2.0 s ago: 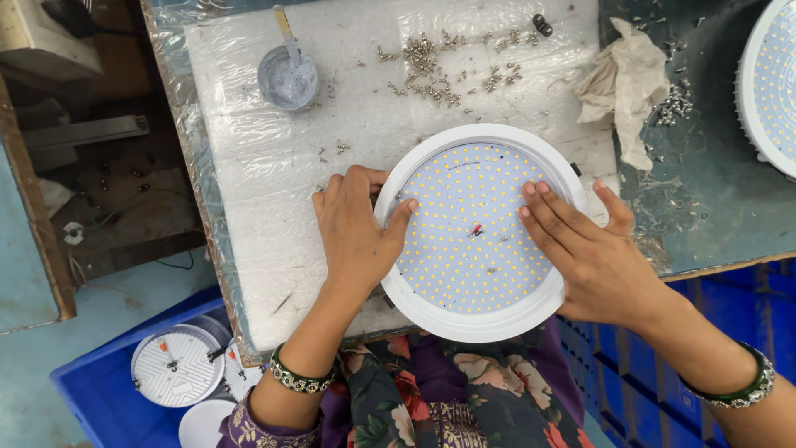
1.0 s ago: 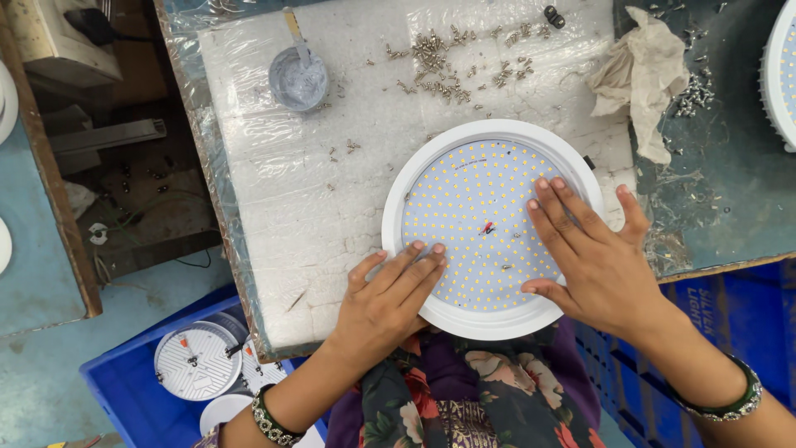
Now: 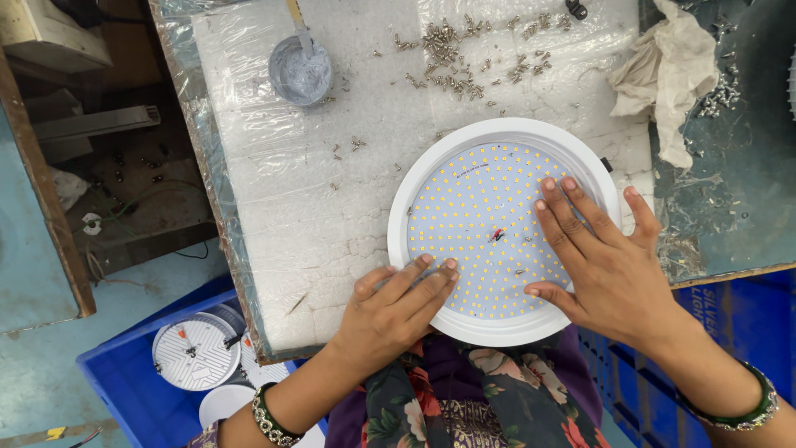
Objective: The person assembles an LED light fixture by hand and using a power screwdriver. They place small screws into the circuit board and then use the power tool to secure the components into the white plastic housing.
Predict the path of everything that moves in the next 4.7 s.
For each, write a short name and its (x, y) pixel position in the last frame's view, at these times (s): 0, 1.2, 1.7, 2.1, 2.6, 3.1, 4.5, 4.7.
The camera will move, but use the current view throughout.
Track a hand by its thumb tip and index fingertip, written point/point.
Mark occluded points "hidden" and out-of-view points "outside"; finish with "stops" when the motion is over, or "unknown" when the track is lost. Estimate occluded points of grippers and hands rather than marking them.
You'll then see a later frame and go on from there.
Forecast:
left hand: (435, 296)/(452, 275) (443, 304)/(454, 273) (454, 326)/(458, 275) (357, 228)/(342, 196) (357, 142)/(347, 138) (348, 204)/(340, 201) (422, 70)/(434, 67) (410, 60)/(413, 56)
right hand: (525, 287)/(542, 206) (534, 278)/(541, 224) (554, 270)/(563, 232) (623, 307)/(617, 282) outside outside outside outside

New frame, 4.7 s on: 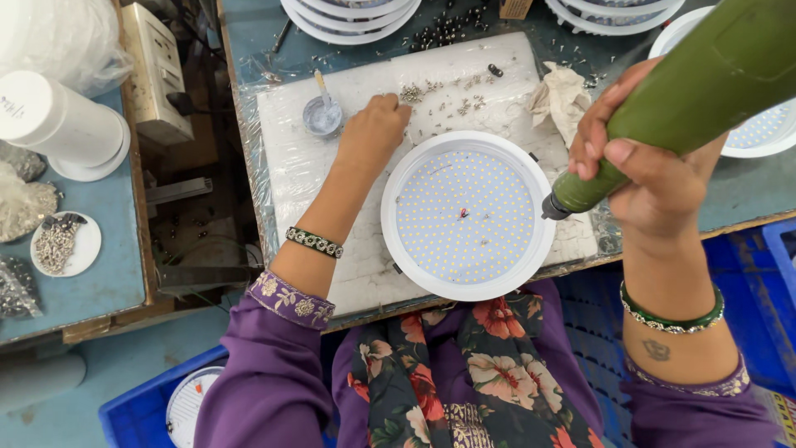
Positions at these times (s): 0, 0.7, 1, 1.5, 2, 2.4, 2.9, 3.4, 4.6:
green power screwdriver: (682, 100) (641, 114) (612, 143) (606, 146) (598, 179) (582, 177) (556, 145) (541, 145) (512, 146)
left hand: (399, 122)/(401, 121) (429, 205)/(436, 197) (473, 278)/(471, 267) (432, 236)/(427, 227) (455, 257)/(441, 237) (454, 254)/(439, 229) (436, 216)/(426, 180) (437, 212)/(430, 181) (445, 260)/(431, 220)
right hand: (618, 147)/(619, 112) (568, 169)/(573, 130) (531, 200)/(539, 152) (522, 201)/(530, 157) (521, 223)/(528, 175) (520, 217)/(526, 165) (465, 189)/(482, 150) (461, 187)/(475, 149) (432, 174)/(448, 154)

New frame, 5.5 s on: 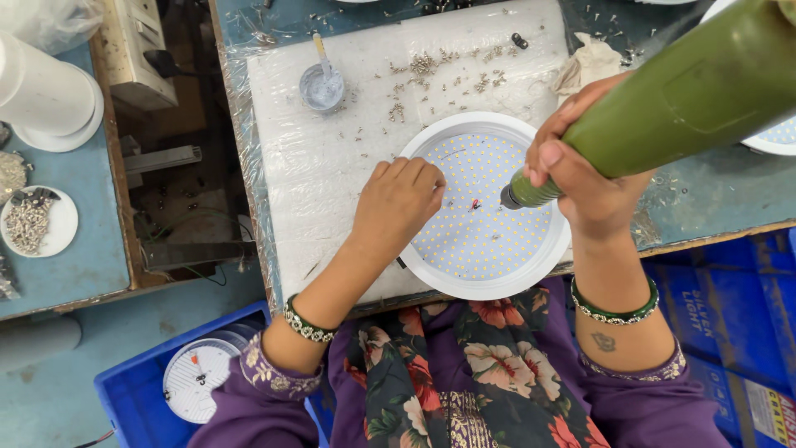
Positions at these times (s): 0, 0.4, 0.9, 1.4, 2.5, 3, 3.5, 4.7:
green power screwdriver: (659, 109) (658, 115) (638, 129) (634, 135) (611, 101) (600, 93) (603, 86) (640, 162)
left hand: (438, 187)/(436, 183) (476, 206)/(477, 196) (481, 213)/(479, 201) (481, 215)/(476, 182) (477, 177)/(479, 134) (473, 175)/(475, 139) (473, 171)/(472, 138) (477, 225)/(467, 195)
right hand: (546, 143)/(576, 117) (539, 153)/(572, 120) (534, 153)/(565, 119) (529, 165)/(560, 127) (515, 121)/(544, 100) (507, 115)/(533, 91) (502, 115)/(527, 94) (548, 179)/(585, 144)

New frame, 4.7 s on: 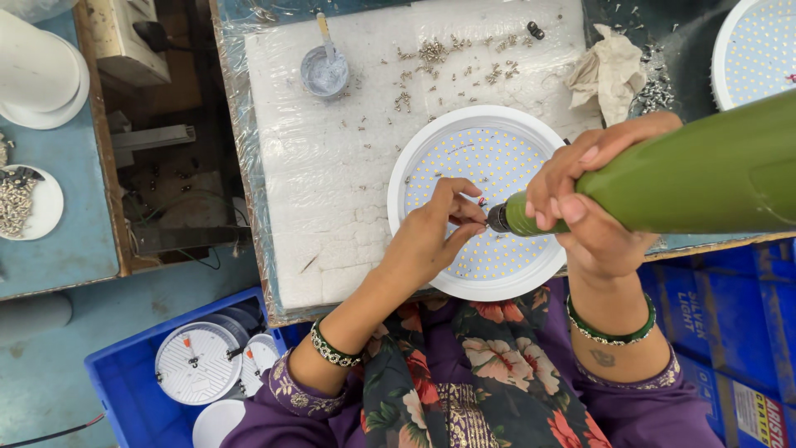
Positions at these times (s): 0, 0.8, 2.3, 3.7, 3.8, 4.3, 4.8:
green power screwdriver: (665, 178) (642, 204) (653, 175) (664, 110) (662, 77) (630, 34) (623, 23)
left hand: (479, 226)/(470, 195) (474, 221)/(475, 191) (423, 193)/(422, 174) (492, 157)/(482, 116) (494, 144)/(485, 100) (481, 130)/(487, 94) (480, 121)/(489, 88)
right hand: (563, 190)/(605, 154) (522, 207)/(558, 184) (544, 181)/(577, 156) (587, 102)/(630, 76) (572, 78)/(610, 58) (540, 45)/(564, 30) (538, 37)/(552, 30)

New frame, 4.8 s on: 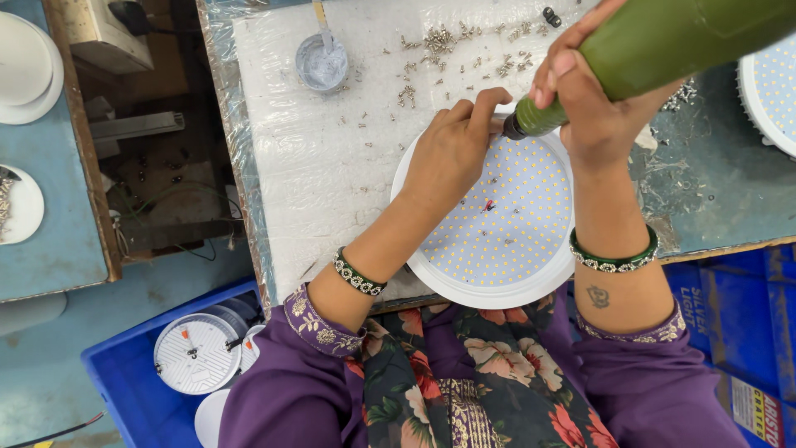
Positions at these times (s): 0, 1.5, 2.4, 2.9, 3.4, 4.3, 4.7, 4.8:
green power screwdriver: (659, 40) (704, 153) (704, 193) (689, 197) (638, 194) (509, 132) (494, 122) (487, 120)
left hand: (491, 130)/(503, 97) (407, 178)/(407, 176) (470, 223)/(471, 215) (469, 225)/(469, 218) (464, 223)/(453, 192) (400, 198)/(406, 167) (393, 199)/(405, 166) (391, 199)/(403, 166)
right hand: (563, 50)/(579, 43) (568, 175)/(607, 142) (580, 196)/(619, 167) (590, 197)/(634, 165) (566, 192)/(594, 163) (429, 151)/(440, 138) (416, 144)/(429, 129) (411, 145)/(422, 127)

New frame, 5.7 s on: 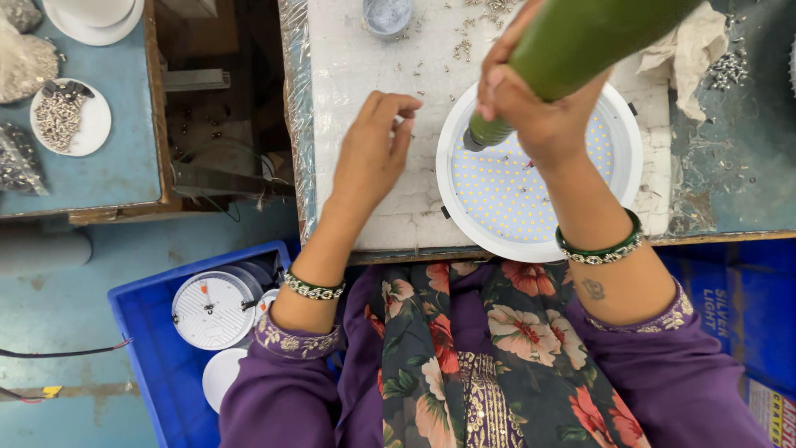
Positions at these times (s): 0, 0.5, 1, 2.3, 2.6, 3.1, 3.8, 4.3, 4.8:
green power screwdriver: (575, 37) (716, 91) (766, 171) (775, 216) (759, 219) (721, 238) (685, 246) (667, 251) (778, 197)
left hand: (411, 128)/(416, 107) (410, 144)/(406, 137) (470, 210)/(467, 201) (512, 228)/(511, 203) (516, 233)/(519, 200) (514, 237)/(530, 206) (490, 244)/(522, 209) (487, 236)/(522, 209) (499, 226)/(497, 175)
right hand: (494, 66)/(510, 49) (581, 115)/(622, 81) (619, 179)/(671, 141) (637, 219)/(690, 182) (598, 219)/(647, 197) (576, 229)/(616, 207) (558, 235)/(592, 213) (553, 237)/(586, 218) (665, 179)/(728, 156)

